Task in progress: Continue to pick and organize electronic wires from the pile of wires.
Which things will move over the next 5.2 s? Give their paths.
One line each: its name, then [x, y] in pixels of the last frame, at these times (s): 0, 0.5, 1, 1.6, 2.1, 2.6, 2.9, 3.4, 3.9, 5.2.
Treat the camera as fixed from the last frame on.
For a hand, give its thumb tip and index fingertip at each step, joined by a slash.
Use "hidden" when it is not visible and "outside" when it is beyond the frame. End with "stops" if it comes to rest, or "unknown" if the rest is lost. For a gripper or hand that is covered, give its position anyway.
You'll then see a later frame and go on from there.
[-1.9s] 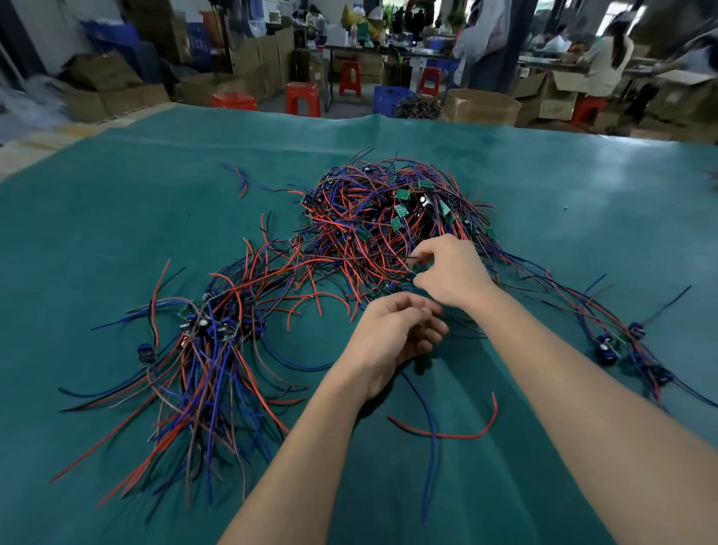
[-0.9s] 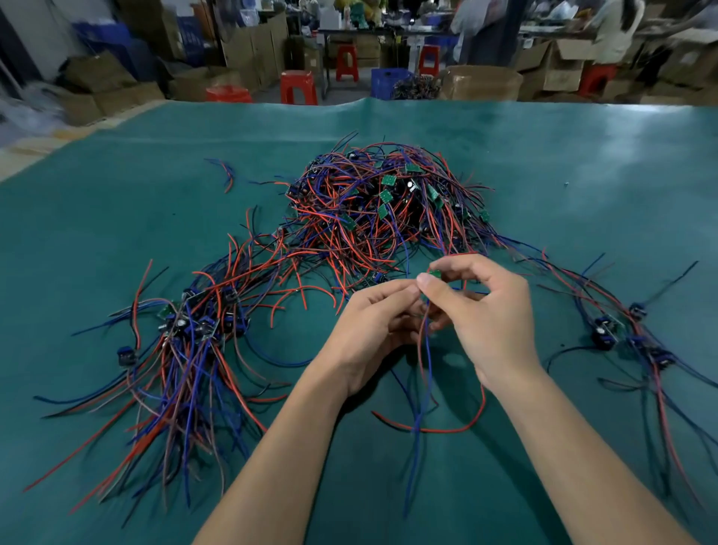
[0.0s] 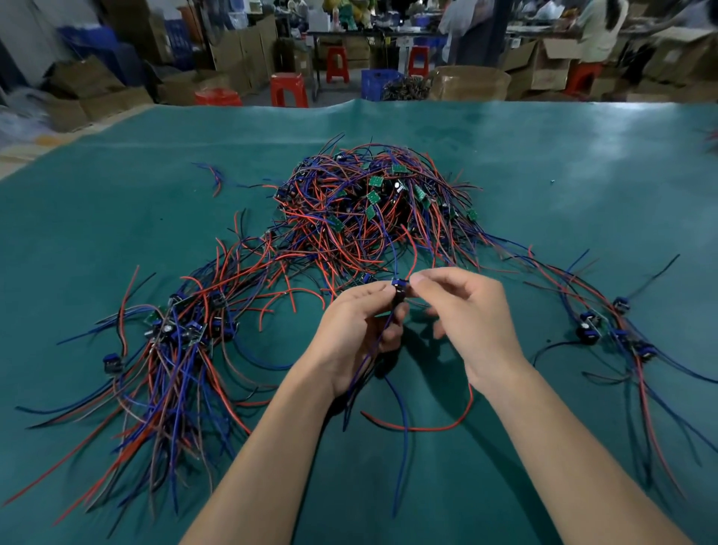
small circuit board with colored wires: [401, 288] [416, 290] [404, 282] [422, 287] [400, 275] [424, 272] [501, 238] [287, 176] [114, 367] [114, 367]
small circuit board with colored wires: [374, 198] [374, 198] [374, 198] [374, 198] [374, 198] [374, 198] [374, 198] [369, 201] [365, 204] [370, 260]
left hand: [396, 291]/[415, 297] [417, 301]/[418, 323] [399, 292]/[408, 311] [416, 299]/[426, 321] [402, 288]/[416, 302] [414, 300]/[428, 315] [423, 310]/[435, 326] [417, 307]/[427, 306] [404, 301]/[418, 303] [378, 267]/[408, 277]
right hand: [414, 275]/[411, 278] [428, 273]/[439, 248] [414, 275]/[405, 280] [451, 258]/[457, 265] [584, 246]/[581, 249] [416, 269]/[421, 294] [497, 238]/[495, 255] [275, 187]/[278, 214] [357, 218]/[348, 221] [385, 308]/[367, 304]

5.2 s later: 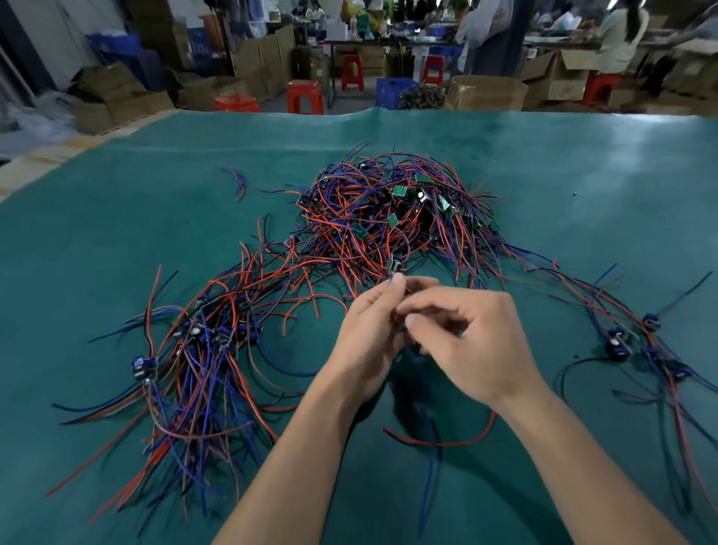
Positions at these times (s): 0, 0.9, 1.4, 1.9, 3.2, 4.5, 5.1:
small circuit board with colored wires: [397, 270] [454, 296] [452, 295] [452, 307] [460, 276] [208, 307] [208, 307]
left hand: [405, 277]/[434, 288] [445, 309]/[457, 318] [449, 310]/[464, 329] [453, 316]/[455, 338] [445, 317]/[464, 332] [442, 330]/[453, 332] [439, 326]/[456, 321]
right hand: [413, 319]/[395, 314] [441, 270]/[457, 291] [451, 273]/[450, 286] [483, 263]/[484, 270] [451, 280]/[460, 268] [329, 232]/[321, 235] [416, 234]/[405, 226]

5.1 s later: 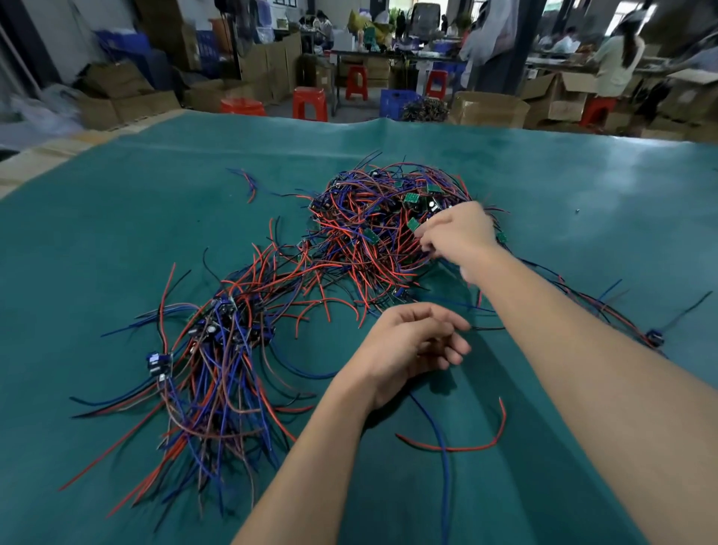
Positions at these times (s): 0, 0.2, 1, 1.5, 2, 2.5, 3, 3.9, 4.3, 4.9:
small circuit board with colored wires: [414, 226] [465, 190] [430, 293] [438, 298] [474, 311] [468, 312] [473, 319] [501, 295] [680, 227] [226, 314]
left hand: [451, 334]/[469, 330] [450, 334]/[468, 330] [423, 290]/[446, 298] [436, 290]/[457, 333] [461, 323]/[486, 342] [465, 321]/[480, 346] [471, 332]/[485, 359] [468, 329]/[481, 357] [467, 329]/[484, 351] [419, 319]/[433, 311]
right hand: [427, 243]/[417, 235] [492, 193]/[479, 188] [437, 348]/[418, 340] [479, 296]/[471, 306] [491, 287]/[478, 314] [476, 295]/[473, 308] [580, 277]/[573, 290] [494, 284]/[496, 293] [681, 213]/[675, 226] [277, 267]/[298, 273]

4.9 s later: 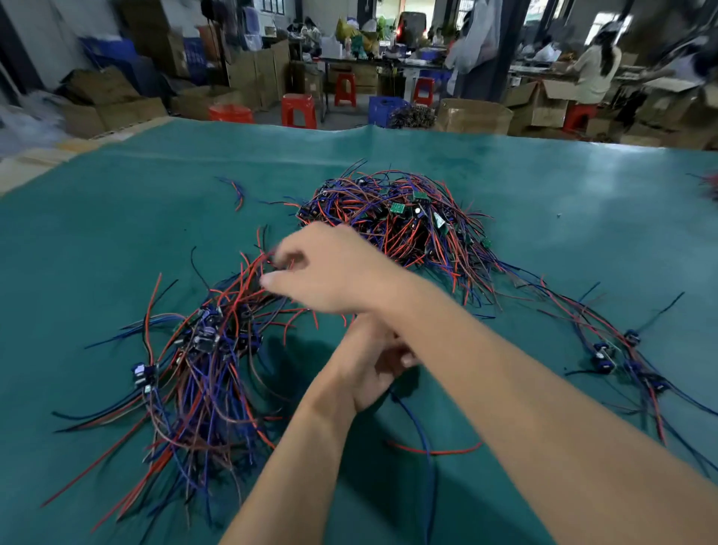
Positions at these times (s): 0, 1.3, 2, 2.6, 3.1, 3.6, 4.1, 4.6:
small circuit board with colored wires: [397, 208] [424, 300] [432, 317] [438, 311] [443, 318] [443, 312] [466, 290] [416, 125]
left hand: [405, 324]/[419, 316] [416, 306]/[424, 306] [433, 330]/[435, 317] [437, 306]/[451, 334] [437, 325]/[457, 341] [436, 318]/[454, 335] [447, 325]/[463, 347] [448, 338]/[462, 352]
right hand: [262, 276]/[284, 281] [421, 352]/[433, 327] [428, 305]/[424, 309] [445, 298]/[436, 299] [463, 289]/[463, 294] [587, 272]/[578, 278] [467, 282]/[468, 309] [403, 131]/[399, 161]

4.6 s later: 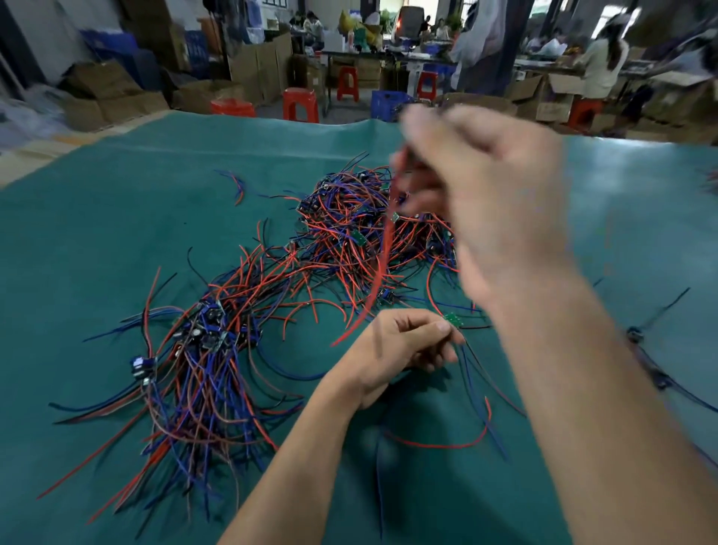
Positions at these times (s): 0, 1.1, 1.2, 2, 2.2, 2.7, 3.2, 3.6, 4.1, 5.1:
small circuit board with colored wires: [417, 115] [242, 304] [242, 304] [242, 304] [242, 304] [242, 304] [242, 304] [242, 304] [242, 304] hidden
small circuit board with colored wires: [453, 320] [450, 295] [438, 300] [435, 308] [434, 308] [438, 308] [433, 302] [440, 303] [633, 247] [243, 318]
left hand: [449, 333]/[463, 347] [443, 305]/[450, 308] [436, 300]/[450, 313] [435, 313]/[448, 328] [430, 304]/[429, 331] [431, 314]/[450, 331] [425, 311]/[443, 325] [435, 313]/[450, 330] [443, 331]/[458, 346] [433, 326]/[448, 331]
right hand: [404, 120]/[400, 151] [452, 255]/[458, 255] [445, 265]/[449, 266] [430, 287]/[435, 313] [435, 282]/[437, 302] [463, 270]/[472, 297] [577, 274]/[559, 284] [438, 283]/[438, 296] [631, 230]/[628, 253] [457, 243]/[450, 234]

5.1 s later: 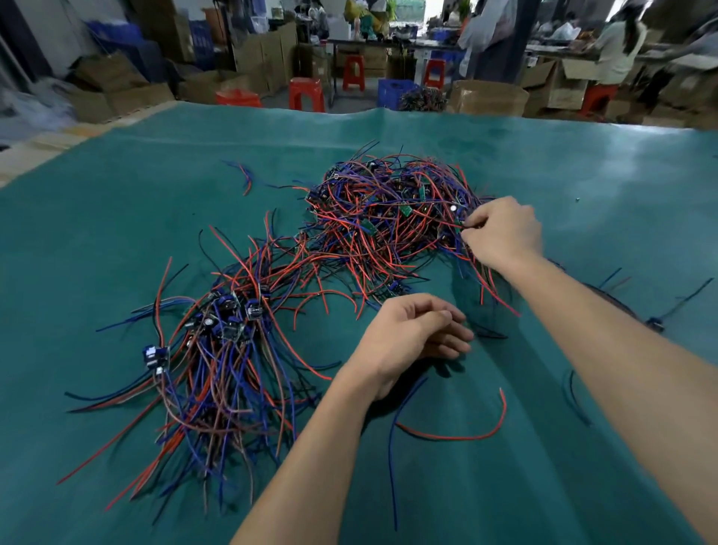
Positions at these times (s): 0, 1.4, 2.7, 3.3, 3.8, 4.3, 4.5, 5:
small circuit board with colored wires: [464, 227] [434, 302] [458, 302] [468, 282] [672, 206] [211, 315] stops
left hand: [447, 317]/[462, 322] [431, 290]/[451, 283] [450, 302]/[469, 328] [454, 307]/[475, 323] [450, 316]/[470, 331] [431, 308]/[443, 313] [439, 292]/[459, 316] [442, 296]/[458, 313]
right hand: [469, 233]/[463, 223] [440, 294]/[434, 295] [594, 269]/[596, 277] [460, 285]/[463, 286] [653, 200]/[649, 210] [277, 222]/[299, 221] [432, 219]/[435, 198] [467, 227]/[475, 220]

